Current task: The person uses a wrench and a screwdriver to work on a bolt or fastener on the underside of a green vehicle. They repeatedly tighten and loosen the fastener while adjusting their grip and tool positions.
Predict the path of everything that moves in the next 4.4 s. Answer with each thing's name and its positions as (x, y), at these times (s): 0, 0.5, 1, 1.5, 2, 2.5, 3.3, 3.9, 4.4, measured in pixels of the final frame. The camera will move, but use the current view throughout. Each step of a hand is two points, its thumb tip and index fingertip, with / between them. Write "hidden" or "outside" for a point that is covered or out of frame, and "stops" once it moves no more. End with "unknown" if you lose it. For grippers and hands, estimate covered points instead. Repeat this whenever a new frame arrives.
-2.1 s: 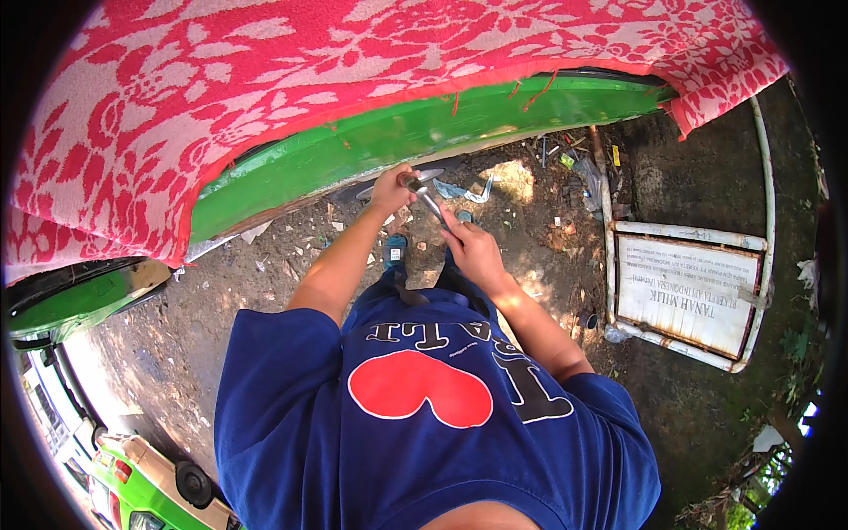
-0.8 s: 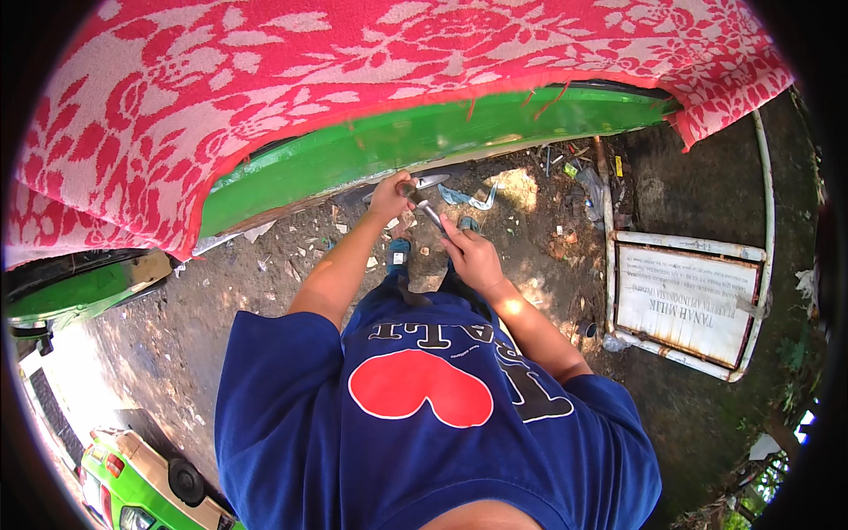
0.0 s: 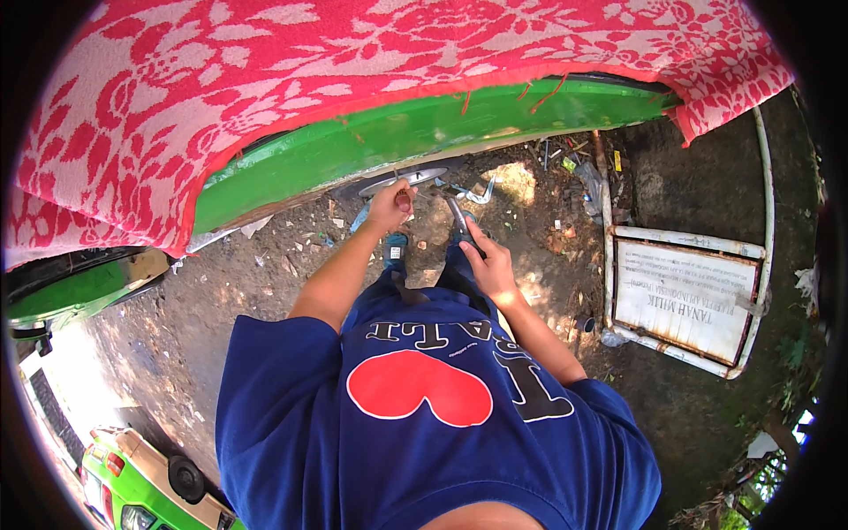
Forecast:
right hand: (464, 247)/(469, 220) (468, 245)/(473, 219) (448, 243)/(448, 214) (465, 239)/(469, 214) (464, 240)/(469, 213) (462, 239)/(468, 213) (463, 240)/(468, 212) (456, 244)/(458, 216) (471, 243)/(473, 216)

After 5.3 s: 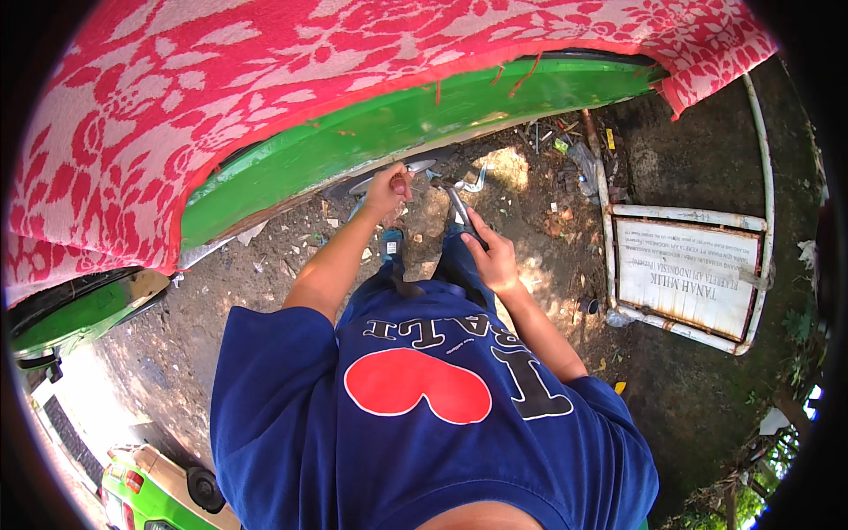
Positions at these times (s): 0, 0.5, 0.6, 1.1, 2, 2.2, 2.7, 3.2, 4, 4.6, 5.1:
metal hammer with black grip: (462, 212) (460, 207) (460, 206) (438, 197) (455, 209) (439, 203) (450, 213) (453, 210) (455, 210) (428, 202) (465, 208)
left hand: (414, 174)/(405, 184) (414, 171)/(404, 182) (414, 170)/(404, 182) (392, 180)/(387, 183) (412, 166)/(405, 179) (407, 168)/(405, 172) (416, 169)/(406, 179) (409, 180)/(401, 191) (413, 173)/(403, 183) (400, 177)/(393, 187) (418, 179)/(409, 187)
right hand: (466, 238)/(470, 212) (465, 234)/(469, 208) (464, 234)/(468, 208) (446, 222)/(445, 195) (460, 237)/(463, 211) (444, 232)/(446, 203) (454, 239)/(454, 212) (458, 240)/(461, 211) (460, 241)/(465, 212) (443, 231)/(439, 207) (469, 235)/(473, 209)

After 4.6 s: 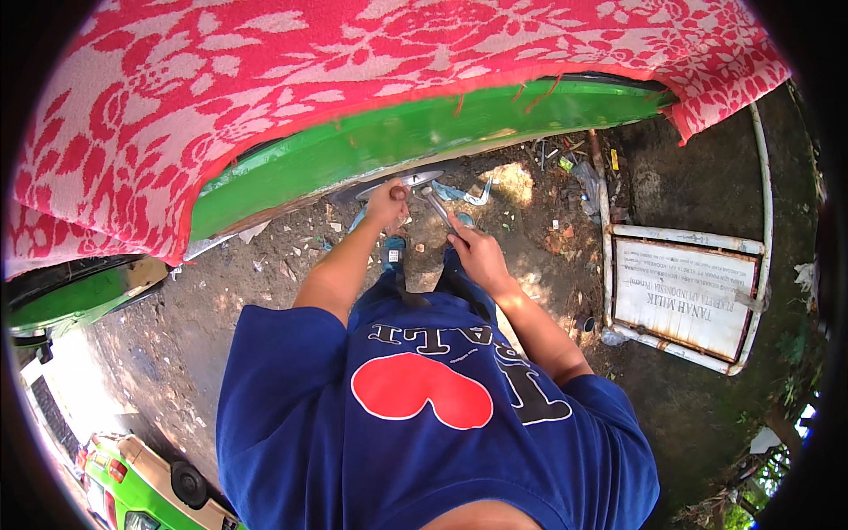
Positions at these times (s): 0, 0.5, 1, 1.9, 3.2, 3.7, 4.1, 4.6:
metal hammer with black grip: (440, 212) (476, 221) (485, 227) (495, 215) (479, 214) (497, 220) (486, 214) (486, 218)
red-handled screwdriver: (396, 191) (412, 192) (419, 187) (418, 195) (414, 187) (425, 186) (428, 178) (418, 197)
left hand: (411, 185)/(403, 194) (429, 188)/(420, 196) (437, 183)/(425, 192) (431, 192)/(423, 195) (427, 184)/(418, 190) (438, 188)/(429, 188) (443, 174)/(432, 184) (433, 197)/(422, 197)
right hand: (452, 242)/(450, 218) (478, 247)/(484, 222) (485, 253)/(491, 230) (496, 237)/(500, 212) (482, 237)/(486, 212) (497, 244)/(505, 219) (488, 237)/(493, 212) (489, 242)/(493, 216)

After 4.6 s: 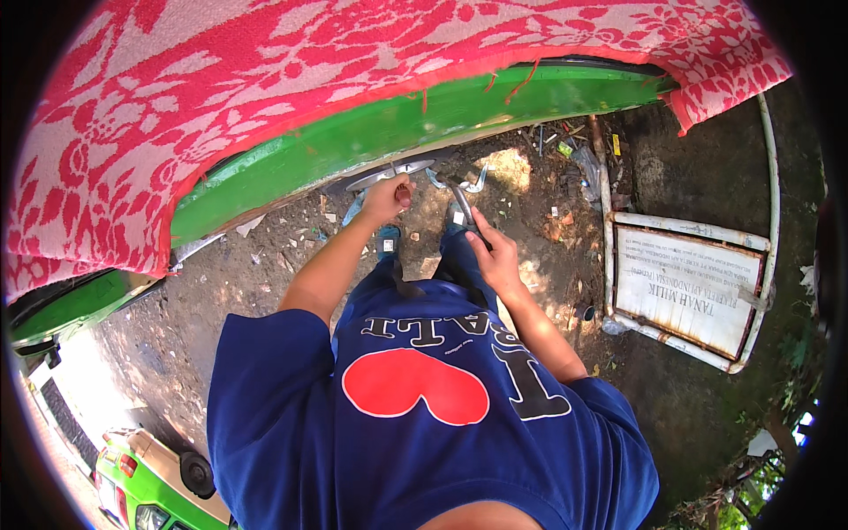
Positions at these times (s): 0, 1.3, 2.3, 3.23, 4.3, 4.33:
metal hammer with black grip: (466, 212) (488, 208) (513, 200) (489, 203) (506, 221) (508, 220)
red-handled screwdriver: (400, 191) (435, 166) (420, 175) (439, 166) (443, 174) (443, 172)
left hand: (415, 190)/(405, 190) (437, 170)/(435, 170) (416, 182)/(413, 181) (434, 173)/(431, 173) (440, 181)/(436, 180) (440, 180)/(436, 179)
right hand: (469, 237)/(473, 210) (483, 233)/(493, 210) (508, 209)/(514, 195) (490, 217)/(497, 202) (502, 232)/(508, 217) (502, 231)/(508, 216)

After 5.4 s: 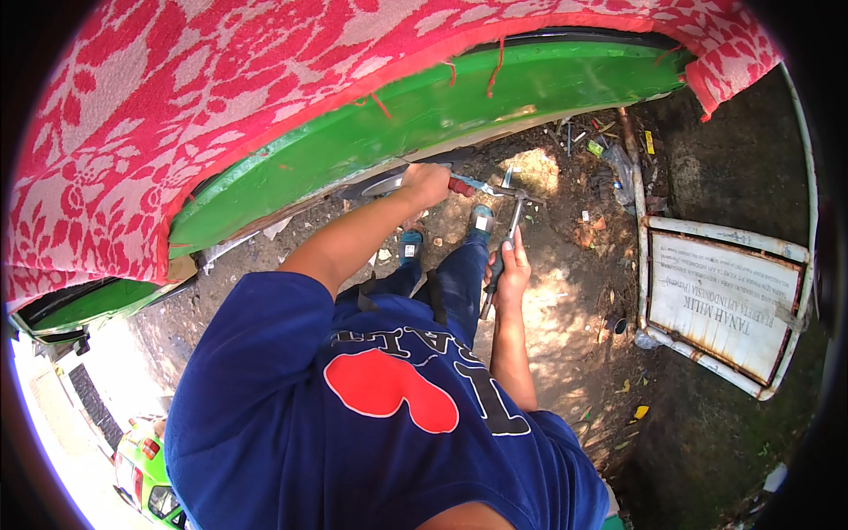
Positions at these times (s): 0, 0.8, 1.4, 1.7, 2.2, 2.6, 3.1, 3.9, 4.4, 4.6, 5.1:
metal hammer with black grip: (511, 231) (471, 226) (505, 239) (485, 233) (498, 237) (499, 241) (465, 234) (500, 242) (483, 234) (469, 215) (501, 231)
red-handled screwdriver: (445, 180) (434, 188) (441, 180) (443, 177) (437, 186) (437, 185) (425, 189) (426, 193) (431, 177) stops
left hand: (441, 188)/(440, 187) (434, 193)/(435, 190) (436, 185)/(437, 183) (434, 183)/(435, 182) (432, 191)/(432, 190) (432, 192)/(432, 190) (422, 197)/(426, 194) (423, 200)/(429, 194) (429, 185)/(431, 181) stops
right hand: (506, 244)/(515, 226) (473, 248)/(484, 229) (482, 250)/(495, 230) (479, 249)/(492, 229) (487, 254)/(500, 236) (488, 257)/(501, 239) (462, 256)/(473, 236) (489, 264)/(501, 243) (473, 257)/(485, 236) (463, 235)/(478, 214) (489, 250)/(502, 230)

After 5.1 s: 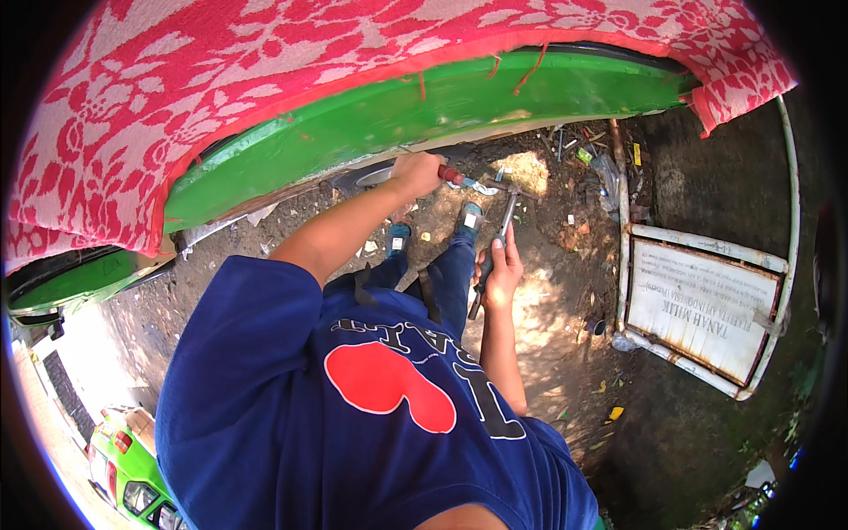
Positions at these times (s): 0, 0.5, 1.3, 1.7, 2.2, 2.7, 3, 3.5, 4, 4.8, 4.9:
metal hammer with black grip: (506, 223) (474, 219) (473, 221) (477, 219) (464, 210) (457, 216) (456, 202) (444, 192) (459, 201) (400, 205) (410, 207)
red-handled screwdriver: (437, 171) (413, 185) (398, 183) (405, 180) (403, 172) (391, 185) (381, 182) (373, 186) (379, 184) (391, 183) (391, 181)
left hand: (438, 176)/(439, 172) (429, 178)/(415, 181) (414, 177)/(400, 181) (421, 171)/(410, 176) (419, 163)/(409, 169) (405, 176)/(393, 183) (398, 174)/(387, 181) (388, 178)/(379, 183) (393, 176)/(385, 181) (402, 177)/(394, 182) (400, 176)/(394, 177)
right hand: (495, 240)/(506, 223) (469, 247)/(479, 221) (468, 248)/(480, 220) (474, 244)/(485, 215) (464, 238)/(472, 207) (460, 240)/(466, 209) (459, 231)/(463, 201) (451, 224)/(453, 190) (464, 233)/(468, 199) (410, 229)/(404, 202) (419, 230)/(417, 202)

